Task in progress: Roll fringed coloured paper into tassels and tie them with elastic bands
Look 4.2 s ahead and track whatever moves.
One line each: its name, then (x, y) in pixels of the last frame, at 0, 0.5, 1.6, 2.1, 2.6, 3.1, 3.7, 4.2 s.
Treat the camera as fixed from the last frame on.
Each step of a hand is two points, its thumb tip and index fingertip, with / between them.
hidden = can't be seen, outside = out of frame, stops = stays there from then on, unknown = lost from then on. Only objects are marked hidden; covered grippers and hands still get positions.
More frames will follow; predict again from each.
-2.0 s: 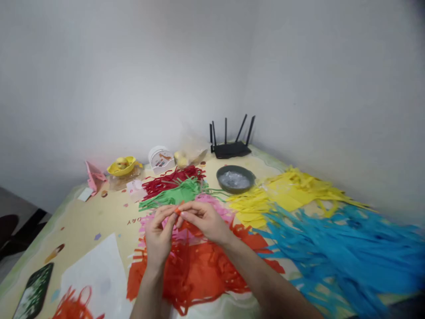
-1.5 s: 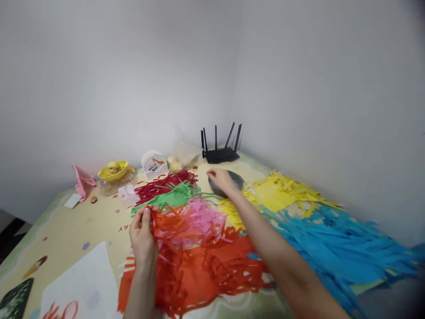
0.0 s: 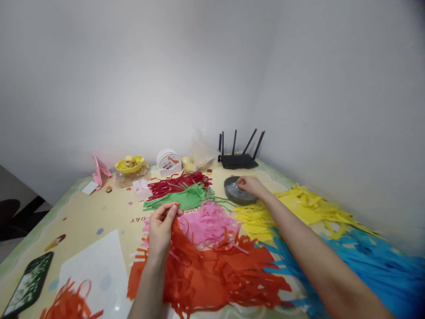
orange fringed paper tassel: (178, 232) (182, 236) (185, 231) (184, 234) (186, 232) (188, 233) (189, 245) (60, 269)
small clear elastic band: (237, 183) (193, 211) (193, 214) (193, 216) (193, 214) (197, 214) (194, 224) hidden
left hand: (177, 206)/(178, 205) (187, 211)/(188, 213) (192, 218)/(193, 219) (190, 219)/(192, 217) (190, 219)/(193, 219) (194, 219)/(193, 220) (196, 230)/(193, 235) (71, 279)/(75, 274)
right hand: (234, 185)/(235, 184) (198, 210)/(195, 209) (195, 216)/(194, 215) (194, 215)/(194, 214) (195, 214)/(193, 216) (197, 216)/(193, 214) (196, 217)/(195, 222) (227, 236)/(219, 230)

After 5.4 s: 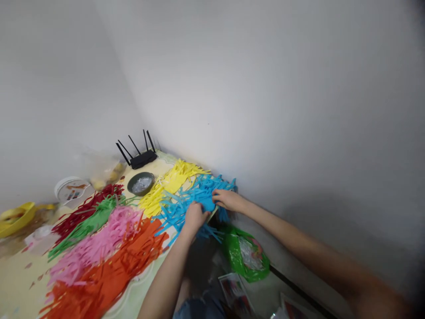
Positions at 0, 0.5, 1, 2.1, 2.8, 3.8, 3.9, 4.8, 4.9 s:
blue fringed paper sheet: (207, 203) (208, 202) (181, 198) (40, 279) (56, 259) (52, 258) stops
left hand: (209, 213)/(204, 210) (207, 206)/(203, 207) (166, 188)/(168, 192) (16, 289)/(24, 293) (28, 287)/(45, 280) (26, 277)/(35, 280) (24, 278)/(36, 281) (29, 274)/(37, 274) (33, 272)/(36, 280)
right hand: (217, 203)/(213, 204) (218, 203)/(215, 201) (202, 211)/(197, 212) (48, 268)/(57, 260) (74, 242)/(77, 249) (71, 243)/(71, 247) (70, 242)/(71, 247) (68, 241)/(64, 249) (66, 243)/(66, 251)

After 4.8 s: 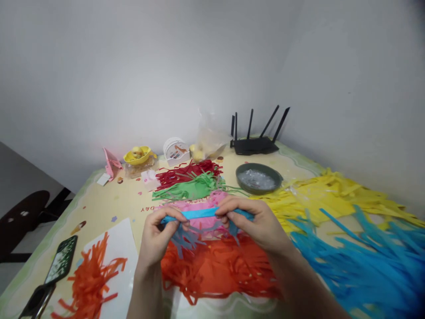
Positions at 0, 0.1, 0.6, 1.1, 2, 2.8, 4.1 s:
blue fringed paper sheet: (200, 214) (199, 214) (202, 212) (201, 212) (202, 211) (189, 213) (194, 221)
left hand: (180, 219)/(184, 224) (182, 220)/(182, 228) (186, 216)/(187, 216) (184, 218)/(190, 222) (194, 210)/(204, 205) (174, 193)/(177, 192) (197, 206)/(199, 206)
right hand: (225, 211)/(219, 218) (222, 212)/(219, 221) (220, 210)/(218, 210) (222, 213)/(215, 218) (203, 216)/(204, 217) (238, 166)/(239, 165) (201, 208)/(202, 207)

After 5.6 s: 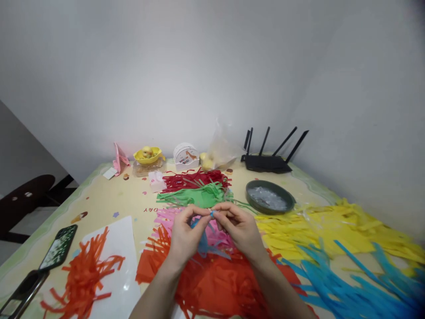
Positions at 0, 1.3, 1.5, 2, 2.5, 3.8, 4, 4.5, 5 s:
blue fringed paper sheet: (205, 230) (213, 236) (212, 233) (192, 233) (101, 245) hidden hidden hidden hidden
small clear elastic band: (211, 213) (221, 219) (220, 220) hidden hidden hidden hidden hidden hidden
left hand: (210, 215)/(210, 216) (223, 226)/(219, 219) (220, 222)/(214, 221) (177, 221)/(177, 213) (103, 270)/(108, 264) outside outside outside outside
right hand: (213, 212)/(212, 212) (224, 219)/(221, 222) (224, 219)/(221, 223) (237, 228)/(229, 214) outside/(376, 299) outside outside outside outside

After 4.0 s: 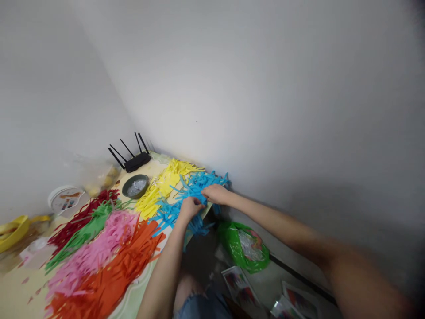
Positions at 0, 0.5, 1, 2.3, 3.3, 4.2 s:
blue fringed paper sheet: (202, 199) (202, 199) (194, 205) outside (65, 263) (62, 262)
left hand: (204, 204)/(200, 205) (205, 203)/(201, 204) (193, 195)/(191, 195) outside (52, 271)/(55, 277) (28, 295)/(40, 290)
right hand: (205, 199)/(206, 199) (204, 201)/(204, 197) (202, 206)/(199, 206) outside (71, 251)/(71, 252) (97, 239)/(81, 251)

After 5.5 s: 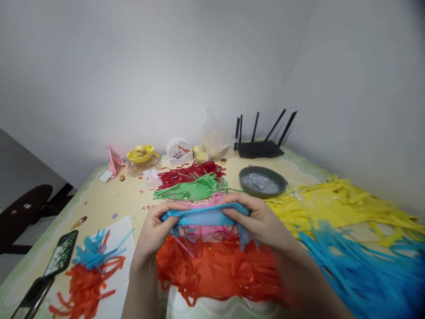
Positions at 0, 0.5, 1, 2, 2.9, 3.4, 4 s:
left hand: (181, 213)/(187, 209) (179, 227)/(190, 234) (195, 222)/(192, 233) (186, 214)/(180, 225) (185, 215)/(191, 221) (200, 220)/(204, 221) (199, 218)/(201, 225)
right hand: (222, 209)/(217, 208) (224, 211)/(228, 224) (217, 217)/(213, 209) (216, 210)/(211, 205) (226, 211)/(217, 217) (226, 218)/(211, 225) (210, 225)/(200, 215)

